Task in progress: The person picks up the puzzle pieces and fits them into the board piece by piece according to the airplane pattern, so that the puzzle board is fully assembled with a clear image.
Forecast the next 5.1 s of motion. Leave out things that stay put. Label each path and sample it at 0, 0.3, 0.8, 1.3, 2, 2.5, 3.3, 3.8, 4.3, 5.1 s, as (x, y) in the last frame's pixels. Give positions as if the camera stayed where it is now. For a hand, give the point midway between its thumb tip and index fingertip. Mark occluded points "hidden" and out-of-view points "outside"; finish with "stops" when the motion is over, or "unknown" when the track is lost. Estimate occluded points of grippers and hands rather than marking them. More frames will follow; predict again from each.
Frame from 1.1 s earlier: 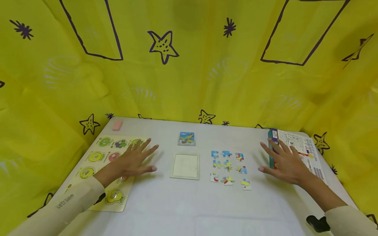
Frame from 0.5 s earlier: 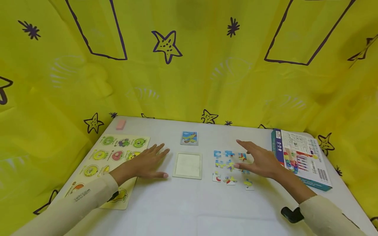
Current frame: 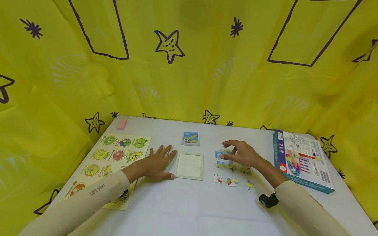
blue sky corner puzzle piece: (219, 154) (219, 154) (219, 154) (218, 154) (214, 154) (210, 155) (200, 158) (196, 159) (190, 158) (183, 158)
right hand: (224, 151) (221, 152) (220, 155) (220, 155) (217, 154) (213, 154) (204, 157) (200, 158) (195, 159) (187, 159)

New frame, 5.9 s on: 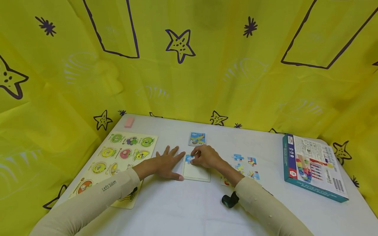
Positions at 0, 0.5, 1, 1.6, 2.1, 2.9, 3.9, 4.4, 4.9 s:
right hand: (194, 160) (194, 160) (193, 160) (195, 158) (209, 155) (241, 157) (242, 158) (241, 159) (237, 156)

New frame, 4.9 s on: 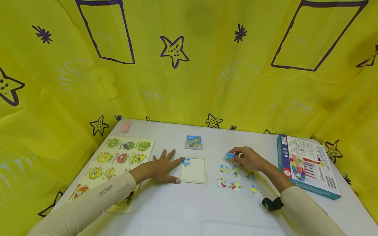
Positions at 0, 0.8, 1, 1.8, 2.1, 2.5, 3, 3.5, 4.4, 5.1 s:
blue sky edge puzzle piece: (230, 157) (227, 159) (227, 159) (221, 159) (218, 160) (215, 160) (209, 160) (202, 159) (193, 160) (193, 161)
right hand: (233, 158) (230, 161) (229, 161) (224, 161) (222, 161) (218, 161) (212, 161) (205, 161) (196, 161) (196, 162)

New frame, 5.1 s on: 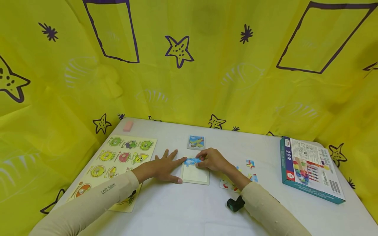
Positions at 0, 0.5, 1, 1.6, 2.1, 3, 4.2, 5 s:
right hand: (199, 163) (201, 164) (200, 164) (200, 164) (209, 158) (246, 161) (253, 162) (243, 160)

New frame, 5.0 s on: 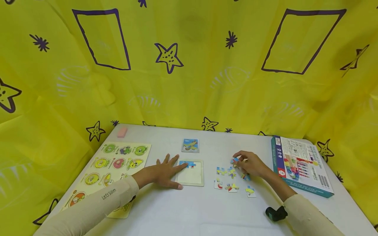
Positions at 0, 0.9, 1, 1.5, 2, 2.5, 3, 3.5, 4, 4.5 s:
puzzle piece with red airplane tail: (235, 161) (223, 162) (222, 161) (216, 162) (210, 161) (205, 161) (201, 163) stops
right hand: (236, 160) (226, 163) (225, 163) (219, 163) (214, 163) (208, 163) (204, 165) (201, 167) stops

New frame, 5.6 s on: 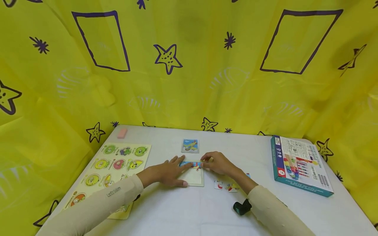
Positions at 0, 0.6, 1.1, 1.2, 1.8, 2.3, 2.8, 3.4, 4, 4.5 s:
blue and yellow puzzle piece: hidden (220, 170) (221, 170) (221, 170) (220, 170) (217, 169) (211, 171) (205, 171) (195, 170) (190, 171)
left hand: (193, 174) (181, 177) (180, 177) unknown
right hand: (204, 164) (222, 170) (225, 172) (225, 172) (224, 172) (221, 170) (214, 170) (208, 173) (198, 172) (194, 172)

